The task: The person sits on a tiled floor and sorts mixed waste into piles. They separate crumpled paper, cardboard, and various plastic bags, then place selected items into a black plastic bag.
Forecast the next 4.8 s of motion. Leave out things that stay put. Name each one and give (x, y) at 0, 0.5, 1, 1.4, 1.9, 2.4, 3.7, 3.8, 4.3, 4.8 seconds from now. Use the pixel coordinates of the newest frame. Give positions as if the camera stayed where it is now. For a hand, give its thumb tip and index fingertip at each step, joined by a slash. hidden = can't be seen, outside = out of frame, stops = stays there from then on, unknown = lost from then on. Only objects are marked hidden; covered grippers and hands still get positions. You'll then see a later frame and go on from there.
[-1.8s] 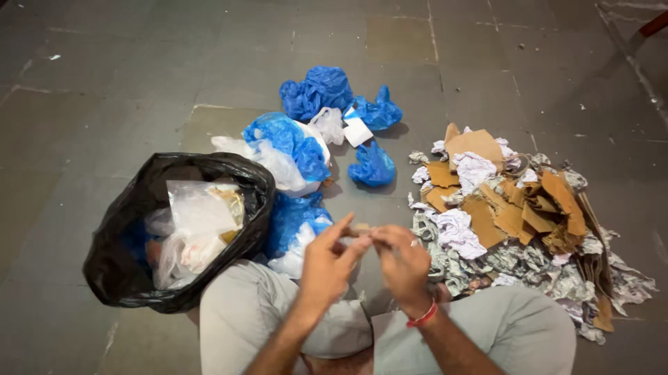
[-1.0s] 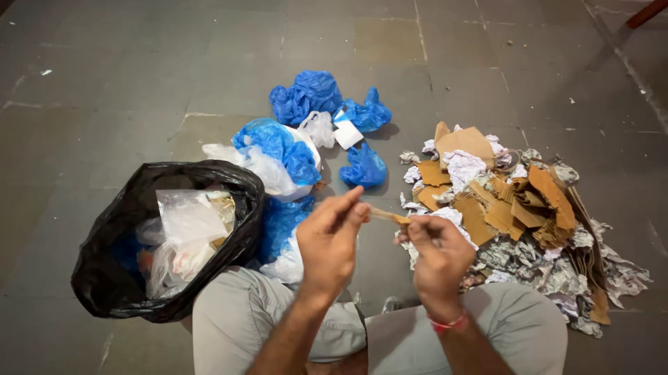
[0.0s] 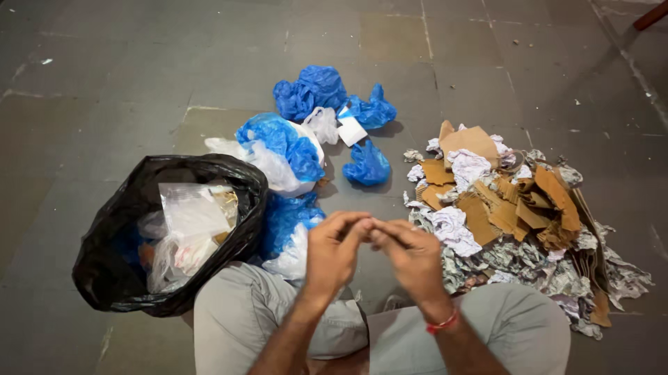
strip of brownish tape: (372, 224) (143, 221) (171, 248) (161, 230) (161, 230) (161, 230) (161, 230) (161, 230) (161, 230) hidden
small brown cardboard scrap: (323, 183) (323, 183) (323, 183) (318, 184) (339, 184) (396, 183) hidden hidden hidden hidden
translucent white plastic bag: (291, 255) (291, 255) (291, 255) (291, 255) (291, 255) (309, 260) (375, 257) (378, 257) (263, 233) (216, 224)
left hand: (368, 221)/(368, 215) (144, 225)/(141, 218) (168, 259)/(165, 253) (176, 272)/(172, 269) (281, 261)/(277, 255) (349, 278)/(344, 256) (336, 247)/(345, 236) (340, 256)/(354, 243) (271, 248)/(262, 232) (271, 268)/(267, 264)
right hand: (377, 235)/(374, 218) (368, 232)/(368, 221) (332, 209)/(327, 191) (330, 196)/(329, 194) (352, 223)/(352, 220) (395, 191)/(424, 188) (369, 253)/(367, 237) (374, 246)/(376, 228) (289, 227)/(278, 223) (234, 254)/(242, 248)

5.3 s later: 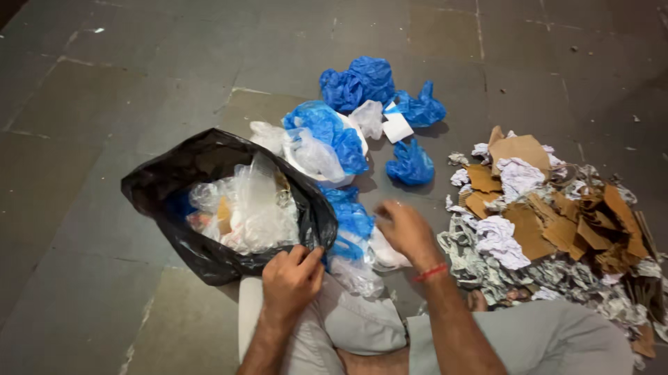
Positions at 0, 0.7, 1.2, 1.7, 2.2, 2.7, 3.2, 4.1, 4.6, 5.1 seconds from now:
small white plastic bag with handles: (386, 250) (401, 213) (433, 239) (276, 183) (268, 200) hidden hidden hidden hidden hidden
crumpled clear plastic bag: (357, 277) (357, 277) (357, 277) (357, 277) (354, 271) (408, 256) (456, 249) (235, 204) stops
small white plastic wad: hidden hidden hidden hidden hidden hidden (416, 285) (388, 262) (396, 231) (461, 235)
left hand: (319, 261)/(320, 249) (376, 232)/(380, 215) (404, 240)/(413, 212) (273, 200)/(260, 170) (289, 229)/(289, 200) (377, 246)/(370, 235) (412, 251)/(427, 249) (258, 215)/(234, 200) (305, 208)/(290, 197) (442, 238)/(454, 221)
right hand: (376, 226)/(378, 210) (414, 243)/(410, 240) (427, 250)/(431, 232) (419, 245)/(429, 209) (354, 278)/(357, 244) (418, 264)/(413, 242) (458, 255)/(463, 213) (386, 263)/(394, 234) (397, 236)/(396, 240) (465, 254)/(502, 223)

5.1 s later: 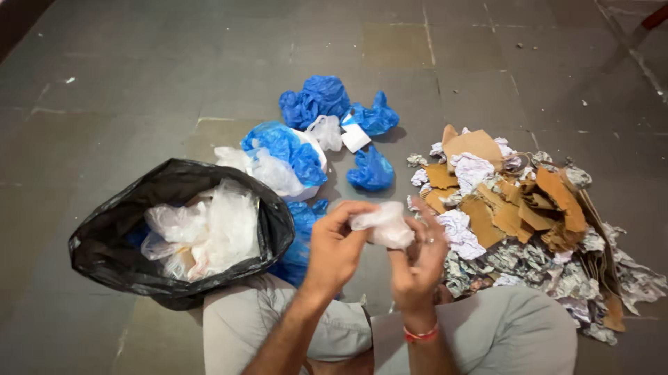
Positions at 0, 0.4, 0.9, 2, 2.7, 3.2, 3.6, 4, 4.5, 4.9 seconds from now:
small white plastic wad: (385, 225) (379, 234) (171, 202) hidden hidden hidden hidden hidden hidden hidden
blue plastic bag: (304, 227) (304, 227) (304, 227) (359, 223) (385, 240) (354, 233) (200, 214) (177, 248) (169, 245) (169, 245)
translucent plastic bag with handles: hidden hidden hidden hidden (306, 228) (306, 228) (306, 228) (306, 228) (309, 230) (363, 231)
left hand: (370, 230)/(378, 212) (378, 250)/(384, 229) (198, 225)/(179, 209) (348, 222)/(350, 209) (327, 254)/(348, 237) (355, 252)/(347, 233) (198, 222)/(193, 220) (229, 241)/(207, 246) (270, 233)/(266, 235) (339, 231)/(332, 208)
right hand: (393, 243)/(419, 209) (389, 238)/(394, 229) (329, 260)/(335, 238) (408, 250)/(400, 239) (420, 258)/(410, 252) (371, 243)/(366, 224) (370, 235)/(365, 221) (325, 270)/(343, 241) (325, 250)/(325, 243) (351, 270)/(347, 265)

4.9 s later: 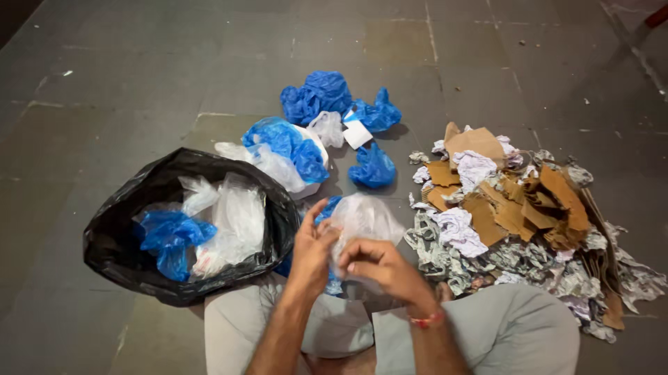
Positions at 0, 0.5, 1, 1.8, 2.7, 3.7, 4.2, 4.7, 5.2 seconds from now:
translucent plastic bag with handles: (364, 229) (404, 246) (247, 212) (175, 208) (185, 207) stops
blue plastic bag: (306, 264) (306, 264) (306, 264) (330, 242) (379, 222) (170, 242) (161, 262) stops
light blue plastic bag: (329, 208) (329, 208) (329, 208) (329, 208) (329, 208) (329, 208) (329, 208) (329, 208) (317, 234)
left hand: (339, 228)/(332, 206) (354, 242)/(370, 234) (241, 224)/(234, 207) (228, 232)/(222, 214) (363, 243)/(359, 200) (210, 247)/(186, 236) (237, 243)/(226, 222) (228, 242)/(216, 231) (304, 261)/(300, 256)
right hand: (351, 268)/(348, 262) (385, 237)/(388, 213) (365, 249)/(359, 221) (356, 239)/(352, 236) (380, 231)/(385, 219) (281, 235)/(295, 215) (303, 217)/(296, 210) (333, 239)/(332, 225) (314, 265)/(310, 253)

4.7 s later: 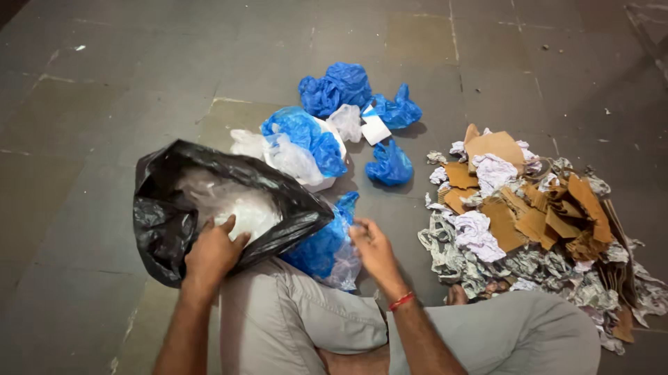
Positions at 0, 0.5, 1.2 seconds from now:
light blue plastic bag: (326, 242) (336, 230) (392, 229)
left hand: (247, 230)/(234, 218) (329, 257)/(324, 251) (356, 236)/(359, 225)
right hand: (352, 235)/(351, 220) (330, 260)/(326, 247) (370, 257)/(368, 250)

